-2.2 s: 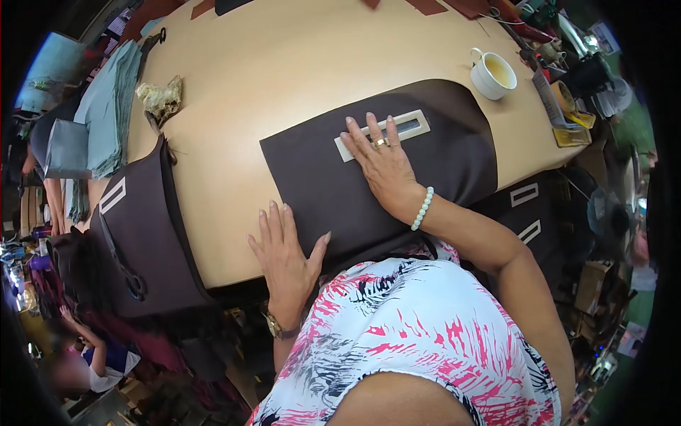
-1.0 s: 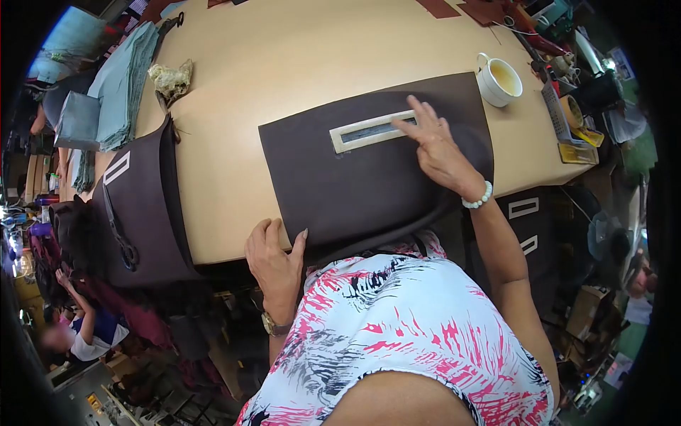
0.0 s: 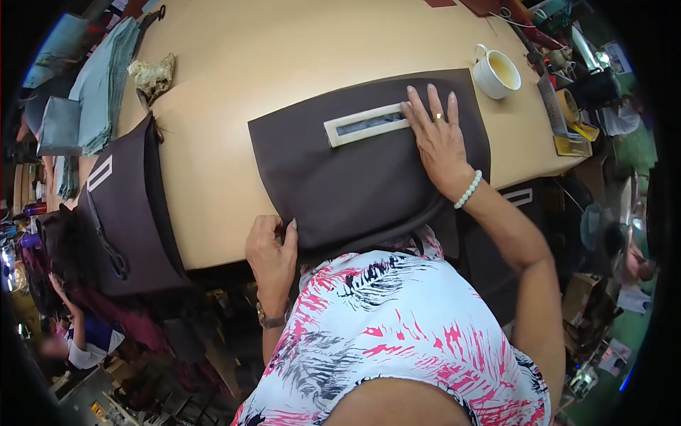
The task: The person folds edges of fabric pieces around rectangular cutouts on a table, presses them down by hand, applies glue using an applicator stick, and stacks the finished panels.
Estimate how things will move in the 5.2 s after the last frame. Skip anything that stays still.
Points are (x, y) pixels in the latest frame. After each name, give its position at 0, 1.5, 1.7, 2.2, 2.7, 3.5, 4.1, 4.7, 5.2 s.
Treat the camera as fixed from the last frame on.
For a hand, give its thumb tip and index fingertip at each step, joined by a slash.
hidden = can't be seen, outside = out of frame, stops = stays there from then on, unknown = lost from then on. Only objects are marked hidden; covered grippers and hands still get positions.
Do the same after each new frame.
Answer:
dark brown fabric panel with rectangular cutout: (367, 168) (378, 166) (379, 164) (333, 84) outside (329, 112) (315, 77) (301, 78) (299, 79)
left hand: (291, 224)/(280, 228) (281, 209)/(281, 211) (267, 187)/(245, 170) (183, 18)/(184, 13) (110, 22)/(111, 5) (234, 141)/(233, 120) (217, 71)/(222, 57) (208, 72)/(204, 60) (209, 72)/(213, 64)
right hand: (423, 134)/(406, 103) (486, 177)/(512, 158) (484, 169)/(503, 143) outside unknown

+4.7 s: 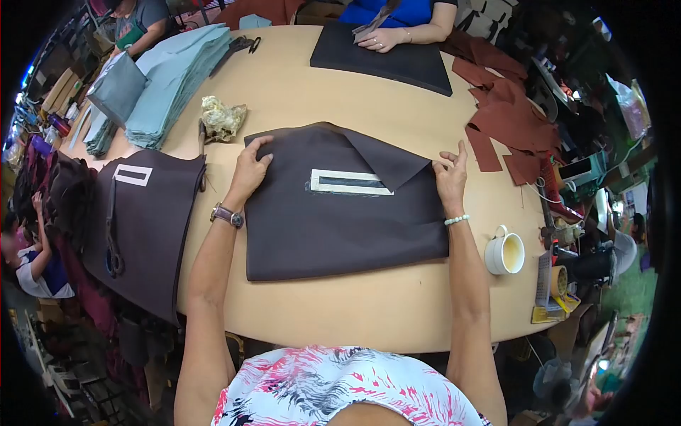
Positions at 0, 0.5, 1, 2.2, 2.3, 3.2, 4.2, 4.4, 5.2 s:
dark brown fabric panel with rectangular cutout: (346, 208) (344, 213) (340, 202) (340, 192) (339, 193) (349, 201) (349, 214) (348, 210) (360, 293)
left hand: (271, 155)/(272, 139) (273, 160)/(279, 152) (260, 146)/(263, 142) (252, 138)/(248, 136) (254, 137)/(248, 129) (352, 286)/(349, 232) (268, 282)/(268, 266) (262, 273)/(269, 259) (263, 326)/(272, 317)
right hand: (435, 162)/(460, 141) (314, 165)/(310, 121) (406, 148)/(390, 119) (403, 116)/(422, 94) (402, 116)/(421, 94) (388, 267)/(417, 237) (440, 231)/(476, 208) (439, 221)/(472, 199) (431, 231)/(448, 197)

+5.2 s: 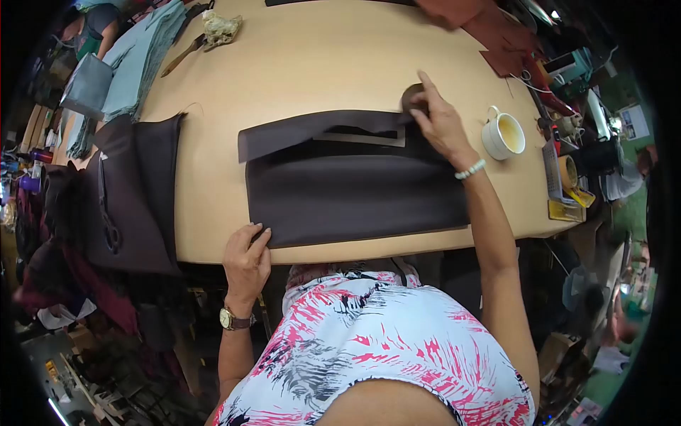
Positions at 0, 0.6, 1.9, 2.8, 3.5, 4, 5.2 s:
dark brown fabric panel with rectangular cutout: (353, 181) (328, 159) (369, 157) (502, 225) (488, 358) (494, 335) (481, 331)
left hand: (261, 245)/(267, 231) (262, 248)/(265, 232) (266, 158)/(251, 145) (417, 186)/(427, 173) (473, 341)/(480, 339) (454, 348)/(458, 343) (442, 332)/(465, 326)
right hand: (416, 110)/(423, 72) (365, 111)/(363, 65) (439, 128)/(477, 110) (533, 252)/(561, 247) (529, 357)/(546, 344) (526, 318)/(540, 307) (505, 337)/(510, 347)

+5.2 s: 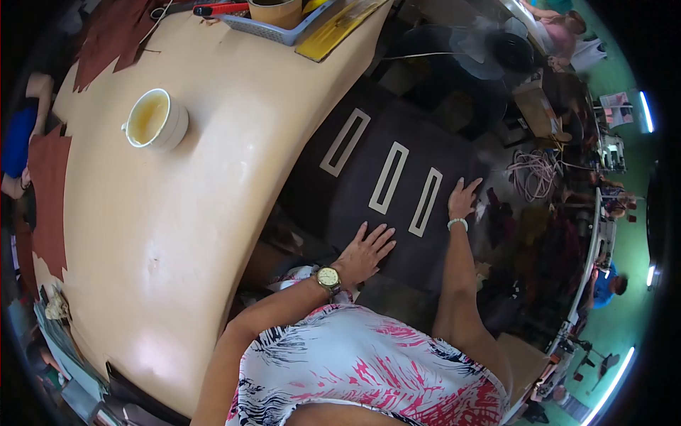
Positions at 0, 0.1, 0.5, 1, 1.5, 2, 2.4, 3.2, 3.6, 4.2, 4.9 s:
dark brown fabric panel with rectangular cutout: (420, 218) (421, 216) (423, 215) (370, 281) hidden hidden hidden hidden hidden hidden hidden
glue-encrusted container with wooden applicator stick: (55, 306) (55, 306) (55, 306) (55, 306) (55, 306) (58, 306) (92, 336) (97, 333) stops
left hand: (378, 270)/(393, 241) (378, 268)/(393, 239) (379, 267)/(392, 237) (276, 289)/(265, 258) (65, 316)/(56, 333) (58, 304)/(50, 319) (93, 338)/(75, 336) (89, 335)/(83, 333) (92, 337)/(84, 334) stops
right hand: (462, 179)/(481, 179) (462, 177)/(480, 178) (466, 177)/(483, 186) (290, 176)/(313, 135) (107, 316)/(76, 287) (132, 326)/(100, 292) (109, 326)/(85, 302) (116, 330)/(97, 327) (118, 325)/(101, 328) (104, 323)/(98, 322) (122, 347)/(94, 330)

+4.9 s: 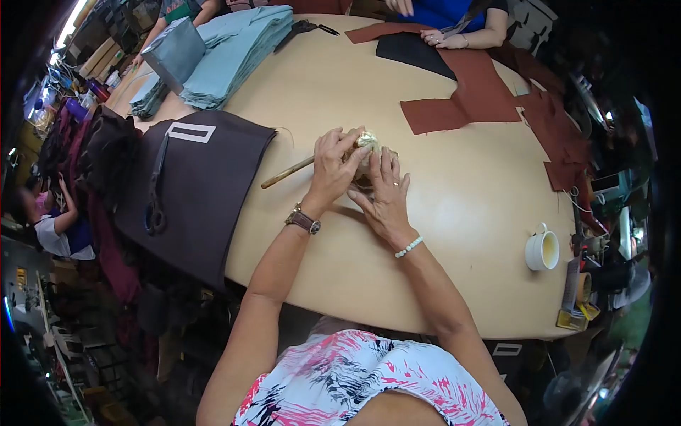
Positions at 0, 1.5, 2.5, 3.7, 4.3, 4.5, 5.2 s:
dark brown fabric panel with rectangular cutout: (191, 192) (191, 192) (191, 192) (191, 192) (191, 192) (191, 192) (177, 201)
glue-encrusted container with wooden applicator stick: (365, 158) (371, 163) (364, 159) (327, 74) (298, 76) stops
left hand: (365, 150)/(362, 131) (367, 151)/(360, 131) (358, 143)/(354, 130) (309, 54)/(309, 57) (311, 83)/(275, 59) (275, 152)/(237, 113) (221, 165)/(223, 170)
right hand: (348, 193)/(370, 152) (395, 181)/(390, 157) (384, 167)/(393, 134) (457, 296)/(477, 275) (459, 300)/(485, 284) (442, 281)/(472, 257) (199, 155)/(239, 111)

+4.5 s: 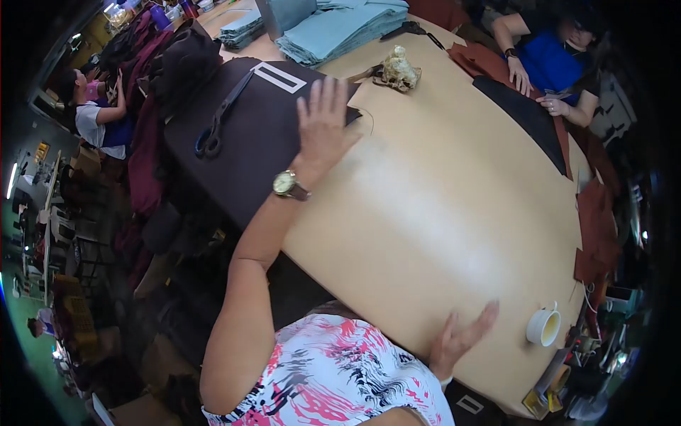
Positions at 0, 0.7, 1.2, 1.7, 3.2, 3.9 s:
dark brown fabric panel with rectangular cutout: (250, 138) (238, 136) (258, 141) (284, 158) (444, 312) (441, 310)
dark-handled scissors: (217, 122) (217, 122) (222, 106) (215, 85) (252, 144) (252, 144)
left hand: (359, 131)/(342, 79) (303, 120)/(301, 125) (238, 108)/(230, 92) (212, 96)/(208, 86) (438, 296)/(460, 252) (431, 307)/(455, 264)
right hand: (456, 313)/(492, 302) (289, 101)/(342, 79) (322, 119)/(357, 98) (382, 143)/(415, 128) (493, 363)/(511, 377) (537, 324)/(550, 330)

